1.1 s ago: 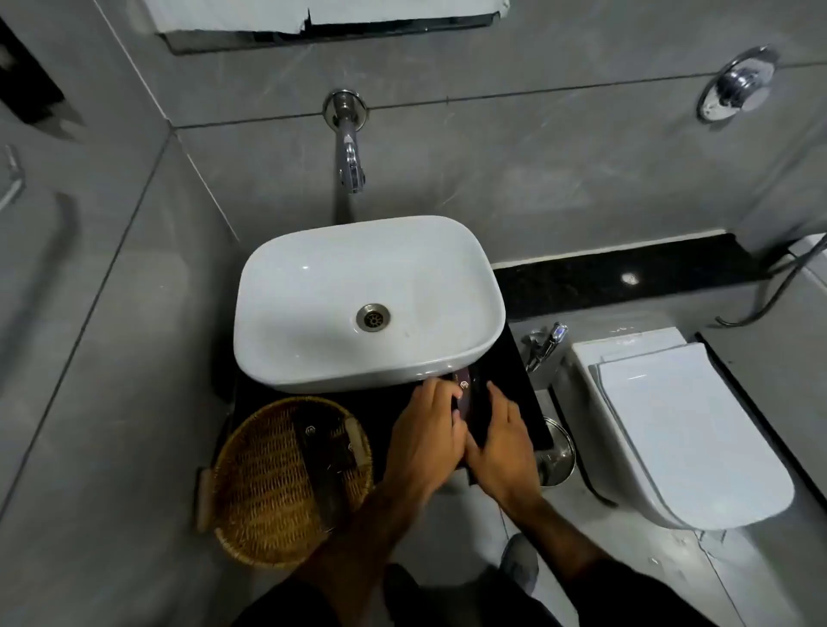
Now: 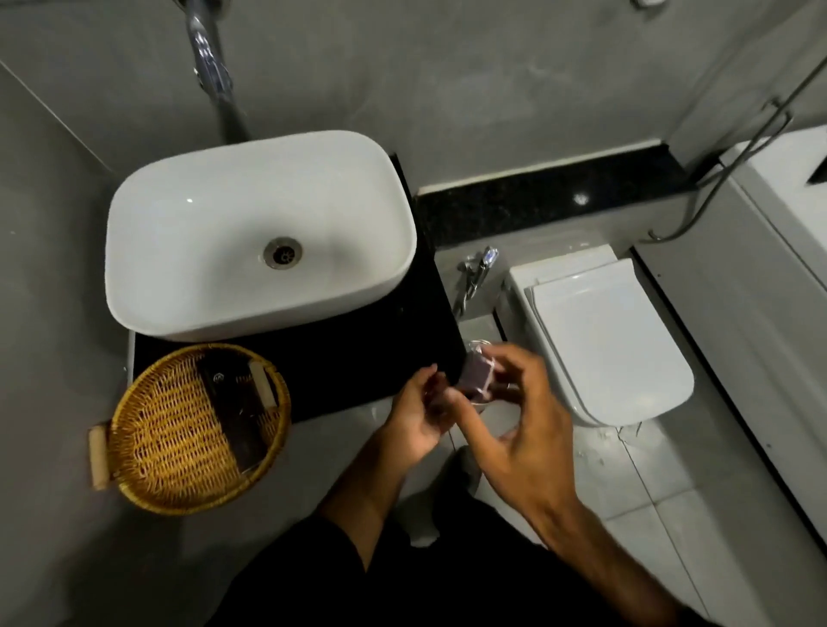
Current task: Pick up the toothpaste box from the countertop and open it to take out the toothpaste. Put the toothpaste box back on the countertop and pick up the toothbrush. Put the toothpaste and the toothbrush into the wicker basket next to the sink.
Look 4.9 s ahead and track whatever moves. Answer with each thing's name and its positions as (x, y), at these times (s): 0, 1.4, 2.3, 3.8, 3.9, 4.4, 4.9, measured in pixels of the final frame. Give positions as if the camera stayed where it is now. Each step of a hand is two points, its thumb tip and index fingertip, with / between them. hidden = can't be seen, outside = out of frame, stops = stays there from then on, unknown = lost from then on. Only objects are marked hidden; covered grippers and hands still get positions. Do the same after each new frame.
dark brown toothpaste box: (474, 375) (552, 319) hidden hidden hidden hidden hidden
small toothpaste tube with red cap: hidden (448, 363) (355, 381) (175, 453) (165, 447) (178, 436) (186, 438)
white toothbrush: hidden (431, 355) (393, 463) (187, 451) (192, 441) (203, 429) (206, 424)
left hand: (439, 371)/(457, 375) (461, 321)/(457, 339) (386, 355)/(365, 362) (174, 439)/(158, 424) (169, 435)/(166, 424) (175, 436)/(182, 422) (181, 425)/(172, 418)
right hand: (447, 401)/(481, 346) (514, 358)/(527, 338) (366, 414)/(350, 418) (184, 453)/(194, 445) (192, 442)/(201, 435) (204, 431)/(219, 419) (201, 431)/(211, 420)

